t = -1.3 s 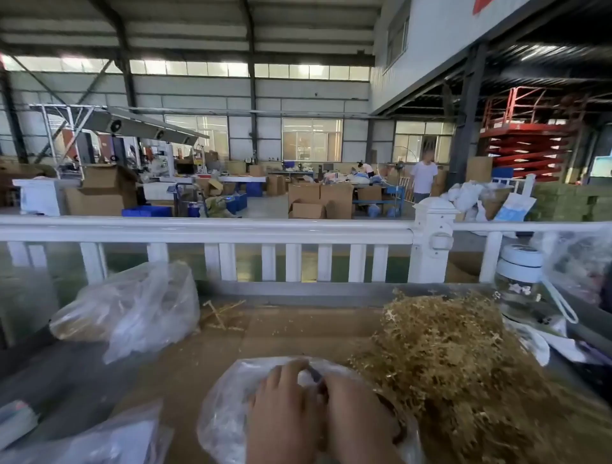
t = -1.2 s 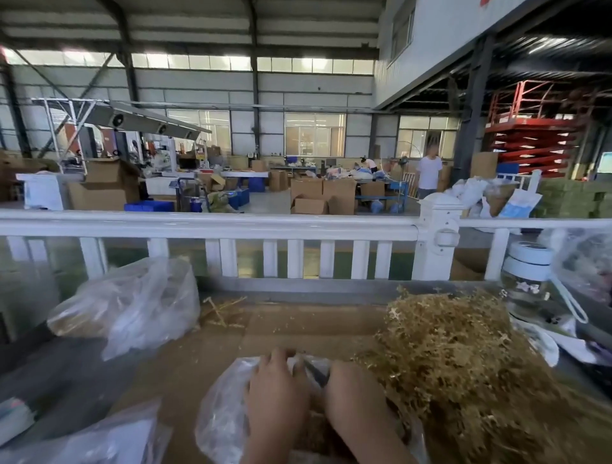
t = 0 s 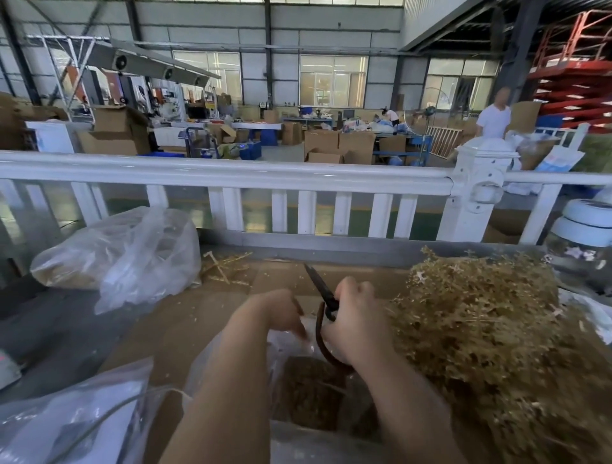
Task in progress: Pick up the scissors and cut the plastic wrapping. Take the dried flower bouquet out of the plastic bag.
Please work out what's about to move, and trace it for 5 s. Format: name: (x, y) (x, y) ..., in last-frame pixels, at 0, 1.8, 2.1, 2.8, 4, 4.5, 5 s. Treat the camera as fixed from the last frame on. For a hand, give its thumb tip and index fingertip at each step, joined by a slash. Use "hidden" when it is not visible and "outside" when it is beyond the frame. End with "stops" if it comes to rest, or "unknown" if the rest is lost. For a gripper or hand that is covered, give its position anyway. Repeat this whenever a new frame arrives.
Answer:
red-handled scissors: (331, 304) hidden (285, 279) (342, 266) (344, 276) (362, 271) (357, 271)
gold plastic flower sprig: hidden (383, 309) (337, 234) (289, 277) (295, 290) (302, 282) (296, 294)
clear plastic bag of gold clippings: (311, 394) (308, 380) stops
left hand: (305, 334)/(298, 315) (373, 286)/(373, 295) (322, 226)/(328, 237) (277, 281)/(284, 290) (306, 304)/(293, 296) (309, 299)/(297, 287) (321, 304)/(315, 299)

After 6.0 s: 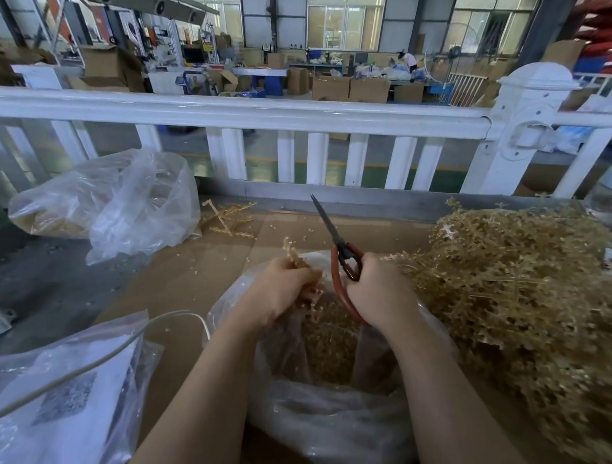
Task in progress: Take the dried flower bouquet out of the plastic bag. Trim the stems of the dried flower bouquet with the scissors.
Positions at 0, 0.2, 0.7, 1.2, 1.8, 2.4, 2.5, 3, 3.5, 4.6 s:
red-handled scissors: (342, 252) (339, 245) (330, 244) (338, 252) (333, 263) (332, 262) (333, 262) (333, 263) (334, 263) (336, 269)
gold plastic flower sprig: (301, 273) (296, 260) (294, 253) (285, 252) (278, 256) (276, 256) (277, 256) (276, 254) (274, 251) (280, 256)
clear plastic bag of gold clippings: (328, 352) (323, 336) (321, 331) stops
left hand: (317, 269)/(316, 273) (313, 258)/(317, 267) (311, 246)/(306, 251) (304, 240)/(303, 241) (291, 243)/(297, 243) (291, 242)/(298, 250) (291, 243)/(297, 249) (293, 243)/(295, 246) (297, 247)/(297, 252) (299, 256)/(302, 259)
right hand: (338, 267)/(350, 268) (333, 264)/(347, 248) (317, 264)/(331, 262) (319, 277)/(339, 269) (312, 289)/(335, 269) (313, 290)/(336, 272) (312, 289)/(337, 275) (313, 290)/(339, 279) (314, 289)/(336, 275) (320, 297)/(341, 283)

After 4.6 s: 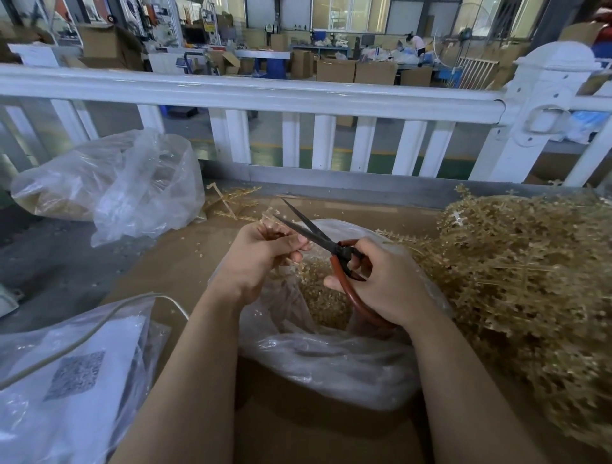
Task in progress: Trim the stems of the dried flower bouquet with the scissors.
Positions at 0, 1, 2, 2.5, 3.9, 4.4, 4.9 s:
gold plastic flower sprig: (285, 239) (282, 242) (281, 241) (280, 247) (290, 254) (293, 252) (294, 258)
right hand: (325, 281)/(346, 267) (323, 283)/(338, 258) (323, 285)/(351, 271) (317, 287)/(338, 262) (317, 282)/(330, 257) (318, 283)/(335, 260) (328, 267)/(336, 253)

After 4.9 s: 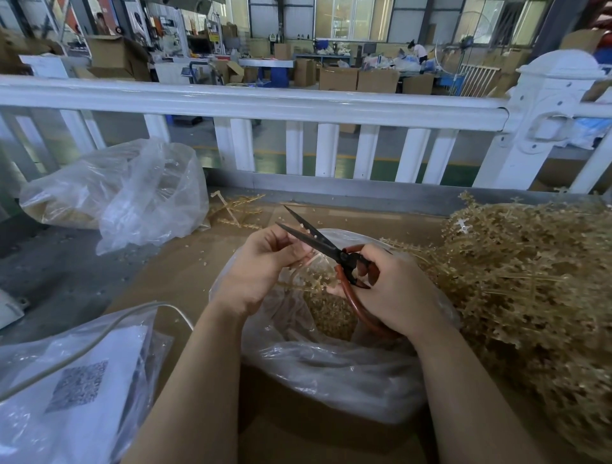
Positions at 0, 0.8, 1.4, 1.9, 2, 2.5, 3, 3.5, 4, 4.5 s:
red-handled scissors: (346, 260) (346, 262) (346, 260) (346, 258) (346, 257) (346, 258) (346, 258) (359, 228) (419, 215) (391, 219)
gold plastic flower sprig: (300, 266) (302, 266) (307, 269) (307, 269) (307, 269) (309, 270) (307, 272) (324, 268) (344, 232) (327, 229)
left hand: (309, 249)/(312, 243) (305, 247)/(310, 244) (308, 247)/(313, 247) (311, 244)/(316, 253) (312, 245)/(316, 254) (313, 247)/(319, 255) (314, 244)/(316, 254) (324, 242)/(330, 244) (339, 243)/(341, 241) (336, 249)/(340, 253)
right hand: (335, 275)/(343, 261) (326, 291)/(343, 269) (334, 272)/(339, 256) (332, 271)/(341, 255) (333, 272)/(341, 256) (327, 283)/(344, 264) (326, 282)/(350, 274) (327, 265)/(344, 252) (369, 232)/(383, 232) (347, 243)/(365, 242)

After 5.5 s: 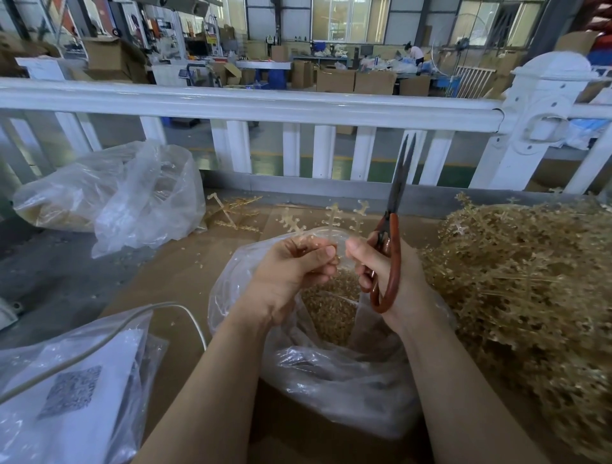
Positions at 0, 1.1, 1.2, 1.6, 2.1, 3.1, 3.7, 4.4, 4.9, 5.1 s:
red-handled scissors: (390, 221) (381, 219) (381, 219) (371, 221) (338, 245) (339, 254) stops
gold plastic flower sprig: (331, 231) (334, 234) (332, 233) (322, 232) (299, 216) (284, 210) (284, 211) (288, 212) stops
left hand: (337, 253)/(336, 251) (324, 230)/(290, 224) (320, 231)/(297, 227) (333, 257)/(329, 251) (314, 239)/(304, 232) (305, 237)/(289, 229) (303, 238)/(291, 229) (309, 243)/(305, 239) (304, 229)/(304, 229) (297, 233)/(304, 233)
right hand: (346, 242)/(361, 246) (339, 252)/(361, 247) (338, 253)/(360, 246) (333, 253)/(353, 246) (313, 275)/(342, 255) (317, 280)/(342, 261) (316, 279)/(343, 267) (319, 279)/(343, 258) (317, 279)/(345, 266) (320, 276)/(350, 257)

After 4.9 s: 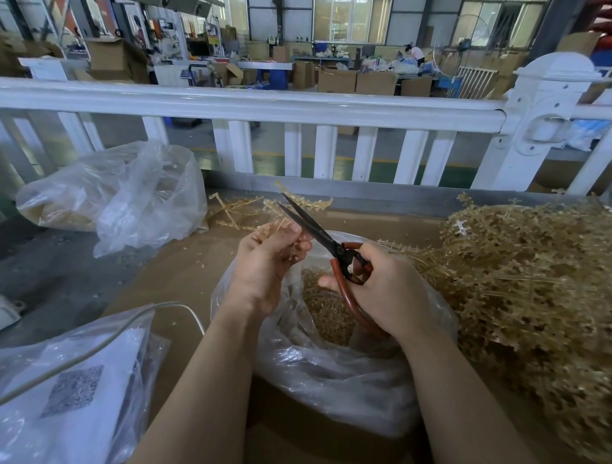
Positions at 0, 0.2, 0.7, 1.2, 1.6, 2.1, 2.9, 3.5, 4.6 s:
gold plastic flower sprig: (292, 210) (291, 208) (296, 213) (302, 219) (301, 222) (304, 221) (308, 221) (314, 221) (315, 219)
left hand: (306, 229)/(306, 229) (300, 233)/(307, 233) (303, 238)/(306, 243) (309, 240)/(311, 242) (306, 242)/(310, 244) (310, 244)/(310, 238) (294, 227)/(297, 233) (302, 231)/(305, 240) (302, 228)/(308, 234)
right hand: (319, 280)/(347, 266) (323, 276)/(352, 257) (326, 272)/(352, 257) (323, 272)/(353, 256) (325, 275)/(350, 257) (323, 274)/(346, 259) (325, 276)/(348, 258) (328, 271)/(356, 257) (325, 272)/(350, 255)

